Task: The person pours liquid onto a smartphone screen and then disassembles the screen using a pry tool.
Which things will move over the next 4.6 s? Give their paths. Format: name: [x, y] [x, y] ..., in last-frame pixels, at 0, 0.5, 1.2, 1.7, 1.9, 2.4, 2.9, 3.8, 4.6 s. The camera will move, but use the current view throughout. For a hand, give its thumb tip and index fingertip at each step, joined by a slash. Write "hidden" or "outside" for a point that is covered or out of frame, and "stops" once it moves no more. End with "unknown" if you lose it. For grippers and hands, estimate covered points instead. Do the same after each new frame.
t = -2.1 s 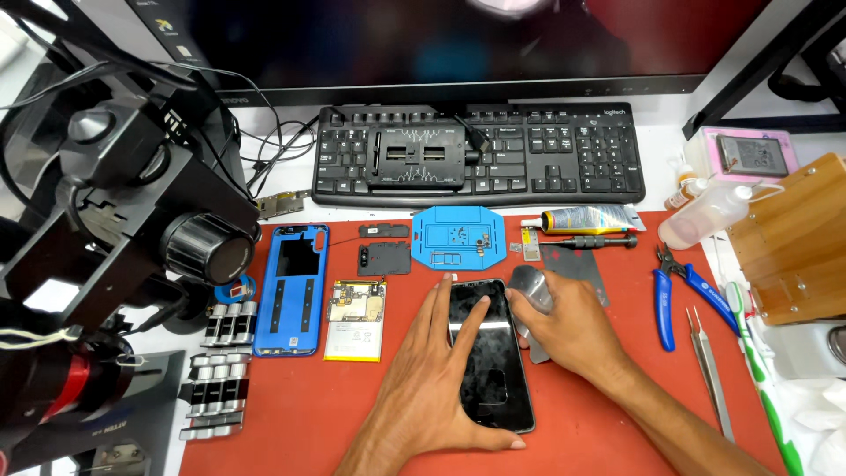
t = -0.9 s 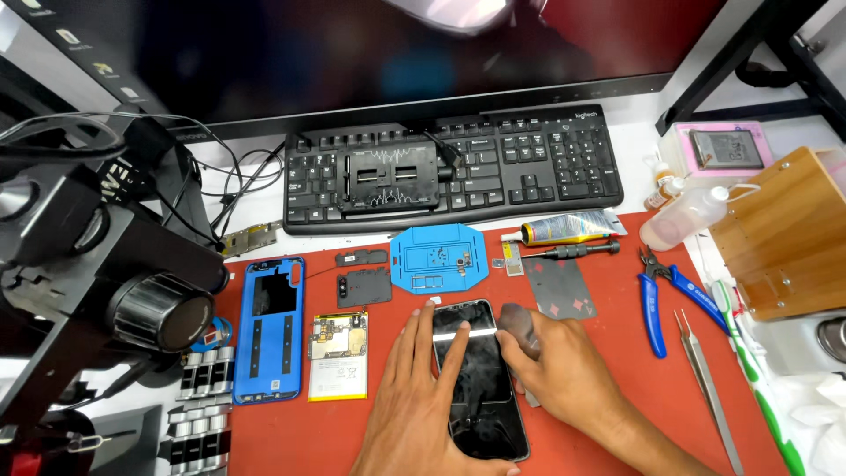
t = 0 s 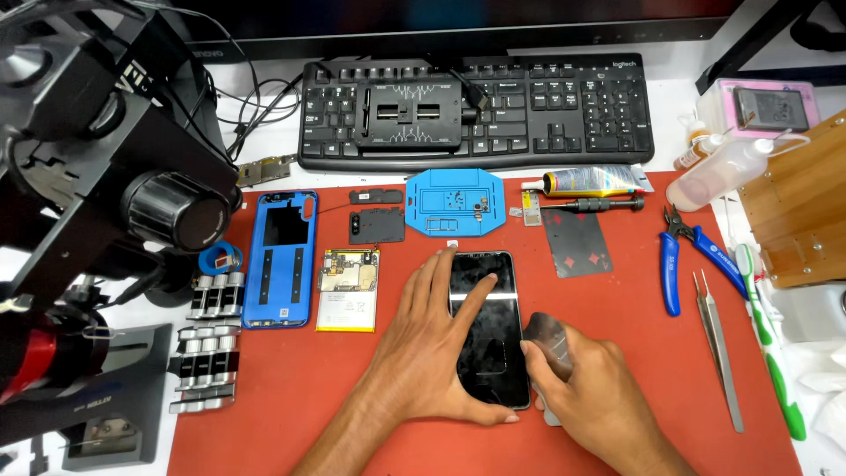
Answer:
flat metal pry tool: [549, 352] [552, 384] [546, 354] [543, 292] [543, 316] [553, 352] [553, 340] [533, 281] [550, 357]
right hand: [529, 346]/[543, 372] [535, 385]/[545, 406] [533, 351]/[548, 378] [529, 282]/[533, 309] [523, 305]/[543, 336] [534, 339]/[546, 372] [533, 329]/[541, 360] [521, 273]/[524, 289] [531, 352]/[549, 382]

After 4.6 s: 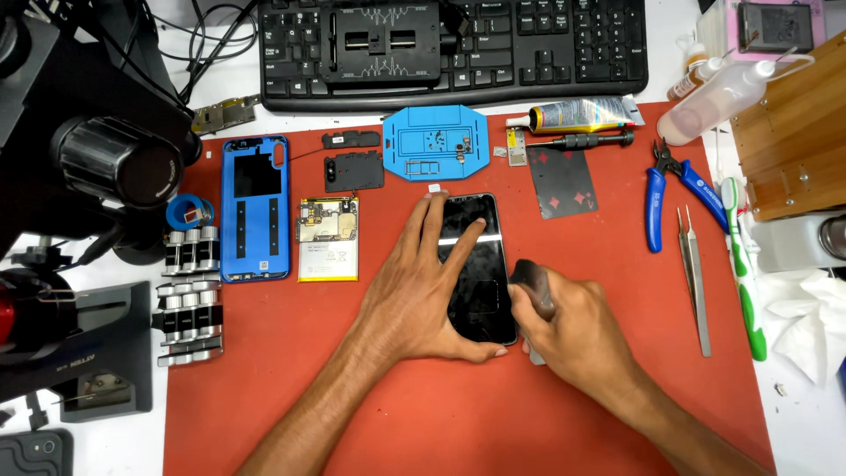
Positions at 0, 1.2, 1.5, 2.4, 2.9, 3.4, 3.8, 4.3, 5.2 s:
flat metal pry tool: [534, 294] [522, 241] [537, 311] [530, 300] [519, 245] [510, 200] [519, 240] [519, 239] [530, 279]
right hand: [515, 290]/[532, 316] [509, 237]/[515, 257] [518, 305]/[536, 331] [514, 298]/[533, 323] [507, 247]/[522, 264] [501, 201]/[526, 224] [507, 245]/[523, 242] [503, 234]/[508, 225] [514, 270]/[547, 302]

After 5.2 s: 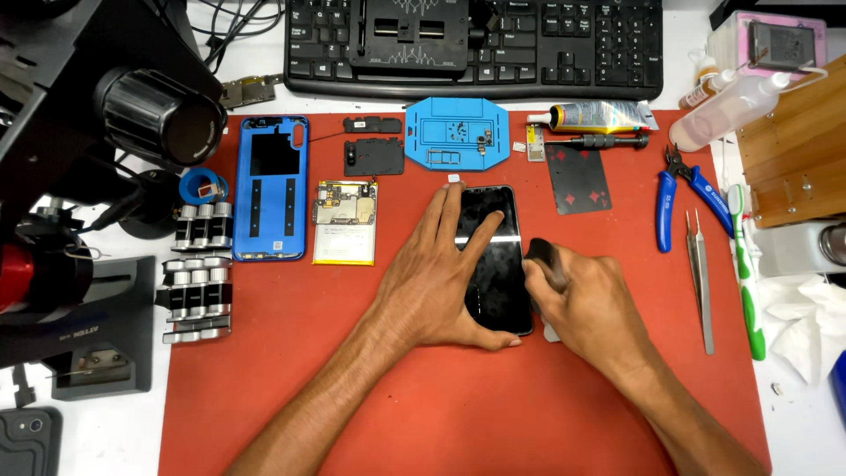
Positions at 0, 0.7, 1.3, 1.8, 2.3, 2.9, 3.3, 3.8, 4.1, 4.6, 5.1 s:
flat metal pry tool: [547, 272] [535, 206] [547, 281] [535, 209] [539, 226] [535, 187] [540, 206] [548, 269] [555, 304] [557, 310] [539, 209]
right hand: [531, 263]/[563, 295] [521, 197]/[532, 218] [531, 274]/[561, 306] [519, 202]/[537, 224] [524, 217]/[542, 242] [513, 172]/[532, 205] [520, 193]/[538, 218] [530, 261]/[559, 292] [536, 295]/[565, 326] [537, 294]/[554, 339] [519, 194]/[523, 217]

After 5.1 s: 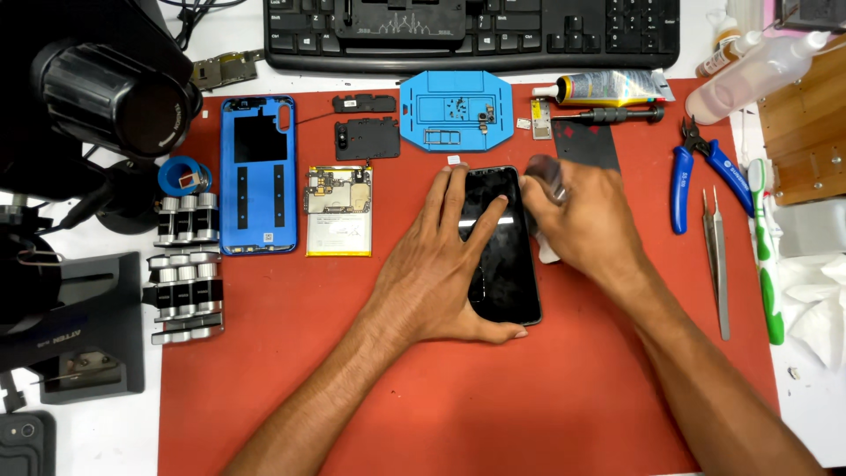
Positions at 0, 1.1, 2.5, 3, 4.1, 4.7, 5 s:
black smartphone: [496, 246] [495, 246] [495, 246] [494, 246] [498, 251] [495, 252] [520, 251]
flat metal pry tool: [546, 192] [542, 174] [539, 165] [555, 152] [590, 139] [595, 200] [626, 211]
left hand: [519, 335]/[503, 197] [518, 334]/[503, 196] [518, 335]/[505, 199] [519, 338]/[502, 195] [522, 290]/[497, 185] [495, 275]/[536, 258] [471, 271]/[550, 215]
right hand: [525, 176]/[529, 201] [519, 153]/[565, 188] [515, 143]/[555, 180] [531, 125]/[536, 158] [544, 145]/[581, 139] [558, 208]/[565, 205] [590, 205]/[589, 209]

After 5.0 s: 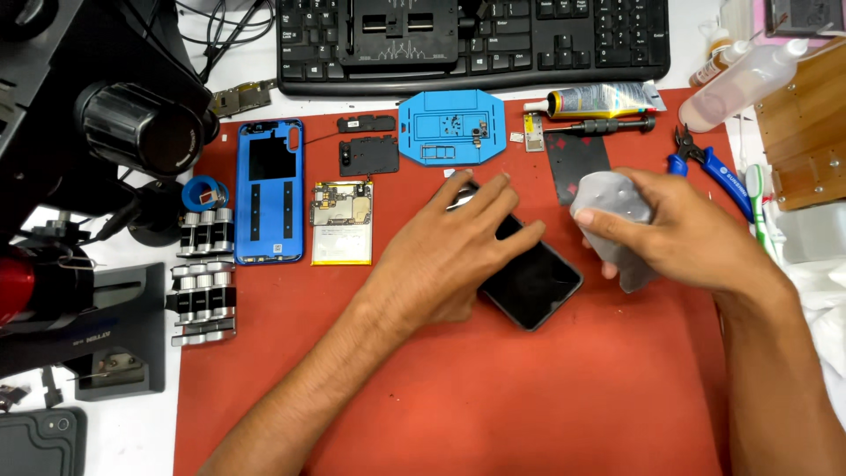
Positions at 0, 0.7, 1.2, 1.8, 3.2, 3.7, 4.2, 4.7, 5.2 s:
black smartphone: [513, 259] [443, 224] [465, 256] stops
flat metal pry tool: [615, 219] [609, 209] [585, 220] [525, 234] [525, 226] [518, 201] [519, 210] [526, 249] [522, 227]
left hand: [468, 280]/[539, 224] [476, 238]/[408, 235] [505, 257]/[437, 199] [483, 371]/[467, 197] [493, 344]/[483, 197] stops
right hand: [578, 214]/[580, 218] [584, 194]/[582, 203] [563, 200]/[562, 208] [501, 217]/[525, 246] [503, 213]/[517, 235] [495, 186]/[520, 214] [500, 197]/[524, 225] [508, 237]/[520, 255] [505, 218]/[531, 245]

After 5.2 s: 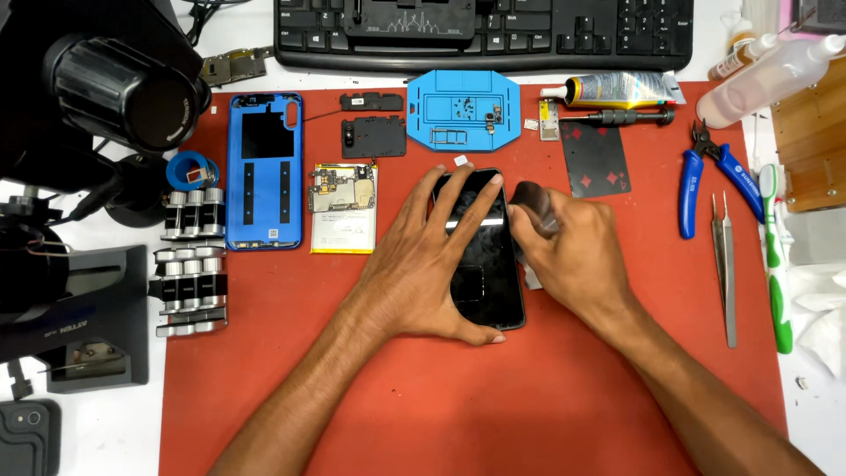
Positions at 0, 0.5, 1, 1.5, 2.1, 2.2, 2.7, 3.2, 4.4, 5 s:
flat metal pry tool: [534, 218] [530, 222] [526, 214] [542, 287] [530, 211] [532, 217] [537, 249] [548, 291] [550, 321] [543, 298]
right hand: [517, 208]/[542, 237] [516, 215]/[541, 246] [514, 209]/[543, 237] [525, 280]/[559, 315] [514, 203]/[542, 233] [516, 208]/[535, 231] [518, 241]/[538, 268] [526, 283]/[549, 324] [531, 316]/[570, 346] [525, 291]/[562, 325]

